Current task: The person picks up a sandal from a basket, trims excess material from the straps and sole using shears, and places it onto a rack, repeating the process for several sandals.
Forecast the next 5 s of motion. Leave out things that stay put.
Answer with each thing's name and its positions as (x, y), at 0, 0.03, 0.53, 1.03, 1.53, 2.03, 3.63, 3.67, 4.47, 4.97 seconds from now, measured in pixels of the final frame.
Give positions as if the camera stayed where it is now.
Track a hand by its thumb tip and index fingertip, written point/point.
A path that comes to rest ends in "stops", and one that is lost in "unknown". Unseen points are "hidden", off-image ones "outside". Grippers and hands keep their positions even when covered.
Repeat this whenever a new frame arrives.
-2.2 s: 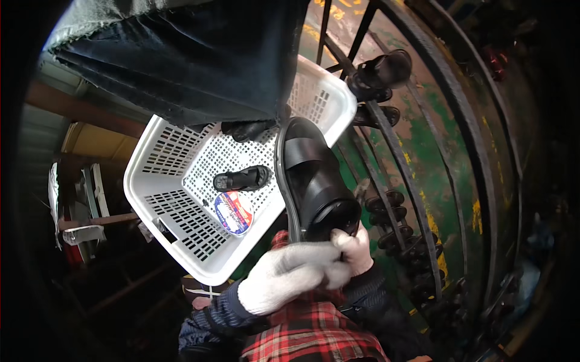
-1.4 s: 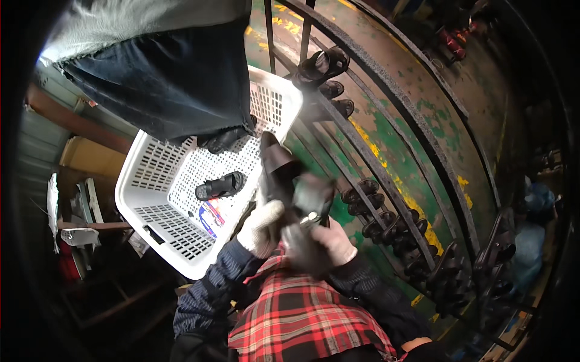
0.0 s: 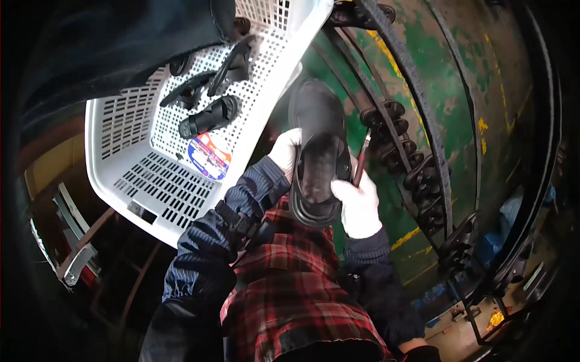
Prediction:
red-handled shears: (362, 159) (361, 159) (403, 111) (409, 112) (352, 155) (352, 167) (399, 204) (392, 218) (502, 307) hidden
black two-strap sandal: (319, 152) (319, 153) (382, 91) (394, 74) stops
black slide sandal: (209, 117) (209, 117) (209, 117) (222, 116) (196, 112) (233, 184) (341, 208) (335, 208) (532, 232) hidden
left hand: (305, 129)/(320, 133) (305, 129)/(320, 133) (211, 134)/(217, 127) (196, 137)/(192, 114) (171, 129)/(175, 122) (234, 229)/(227, 226) (323, 255)/(347, 186) (314, 242)/(363, 185) (462, 284)/(494, 174) unknown
right hand: (335, 187)/(342, 153) (335, 184)/(339, 151) (382, 113)/(388, 100) (386, 97)/(392, 95) (330, 160)/(330, 148) (329, 181)/(332, 159) (357, 243)/(358, 207) (351, 247)/(369, 206) (456, 339)/(515, 299) unknown

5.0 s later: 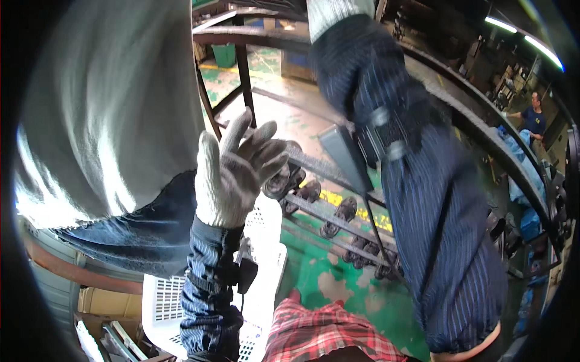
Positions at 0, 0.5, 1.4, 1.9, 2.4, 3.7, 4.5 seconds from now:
red-handled shears: hidden hidden (331, 240) (338, 238) (339, 236) (379, 272) hidden
black two-strap sandal: (339, 217) (339, 217) (324, 216) (330, 215) (332, 214) (327, 214) hidden
left hand: (196, 133)/(250, 114) (227, 238)/(247, 230) (311, 224)/(309, 224) (318, 227)/(316, 228) (319, 229)/(317, 228) (314, 232)/(314, 224) (410, 303)/(410, 300)
right hand: outside (292, 31)/(288, 28) (334, 249)/(334, 241) (339, 248)/(340, 241) (342, 246)/(345, 241) (369, 282)/(369, 283) (406, 319)/(410, 312)

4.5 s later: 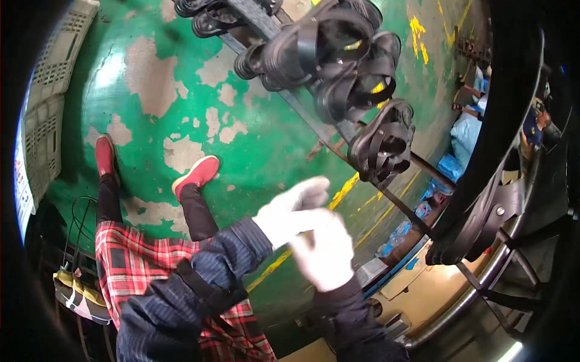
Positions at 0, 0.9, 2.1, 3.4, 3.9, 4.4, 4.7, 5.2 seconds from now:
red-handled shears: hidden (245, 286) (247, 287) (244, 282) (246, 284) (180, 323) hidden hidden
black strapped sandal: (382, 143) (371, 160) (382, 166) hidden hidden hidden hidden hidden
black cross-strap sandal: (317, 43) (317, 43) (317, 43) (377, 120) (380, 126) (497, 209) hidden hidden
black cross-strap sandal: (361, 81) (361, 81) (361, 81) (399, 165) hidden hidden hidden hidden
left hand: (323, 205)/(324, 186) (245, 272)/(256, 273) (249, 272)/(259, 272) (244, 266)/(258, 267) (248, 266)/(262, 268) (123, 278)/(185, 221) unknown
right hand: (296, 234)/(311, 217) (395, 164)/(390, 161) (391, 162)/(397, 158) (398, 124)/(400, 101) (412, 117)/(410, 101) (202, 354)/(180, 342) unknown

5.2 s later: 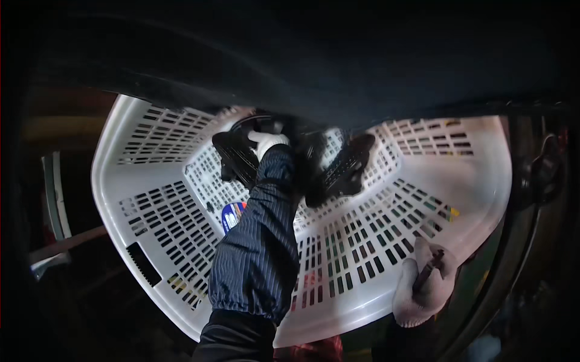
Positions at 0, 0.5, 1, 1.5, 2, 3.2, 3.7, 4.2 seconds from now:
red-handled shears: (428, 270) (393, 318) outside hidden outside hidden hidden hidden
black sandal with heel strap: (263, 125) (236, 323) outside hidden hidden hidden hidden hidden
left hand: (286, 140)/(255, 137) (244, 301)/(217, 261) outside outside outside unknown
right hand: (408, 261)/(417, 252) (347, 333)/(378, 297) outside unknown

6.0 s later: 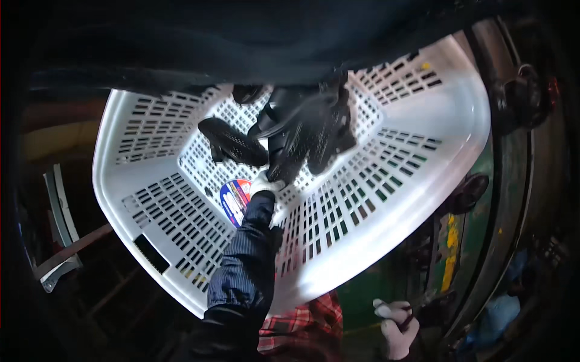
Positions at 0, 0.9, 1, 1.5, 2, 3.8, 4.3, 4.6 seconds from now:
red-handled shears: (407, 321) outside outside hidden hidden hidden (398, 304) outside
black wide-strap sandal: (290, 152) outside outside outside hidden hidden hidden hidden
black studded sandal: (232, 142) (232, 142) (232, 142) (232, 142) hidden (202, 148) (204, 313) (236, 346)
left hand: (259, 180)/(246, 170) (277, 346)/(309, 311) outside/(314, 334) outside unknown
right hand: (375, 322)/(372, 310) outside outside unknown

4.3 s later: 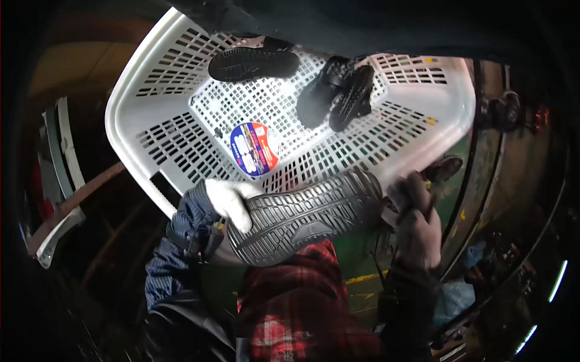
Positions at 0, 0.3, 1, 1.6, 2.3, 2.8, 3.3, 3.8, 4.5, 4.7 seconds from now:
red-handled shears: (430, 201) (419, 246) (361, 353) outside (402, 325) (443, 348) hidden hidden hidden hidden
black studded sandal: (304, 217) (329, 219) (394, 223) (385, 232) (404, 206) (394, 240) (377, 224) (480, 77) (372, 200) (388, 210)
left hand: (238, 233)/(272, 227) (305, 209)/(334, 188) (380, 268)/(411, 246) (400, 337)/(436, 283) (387, 318)/(408, 288) (413, 316)/(450, 279) (403, 264)/(419, 232) (306, 176)/(303, 151) (293, 157)/(292, 141) (293, 164)/(291, 148)
right hand: (406, 212)/(408, 178) (394, 278)/(390, 229) (352, 350)/(364, 348) outside (388, 340)/(407, 325) (417, 345)/(430, 344) (392, 292)/(394, 266) (497, 97)/(496, 85) (394, 237)/(390, 208) (388, 233)/(393, 216)

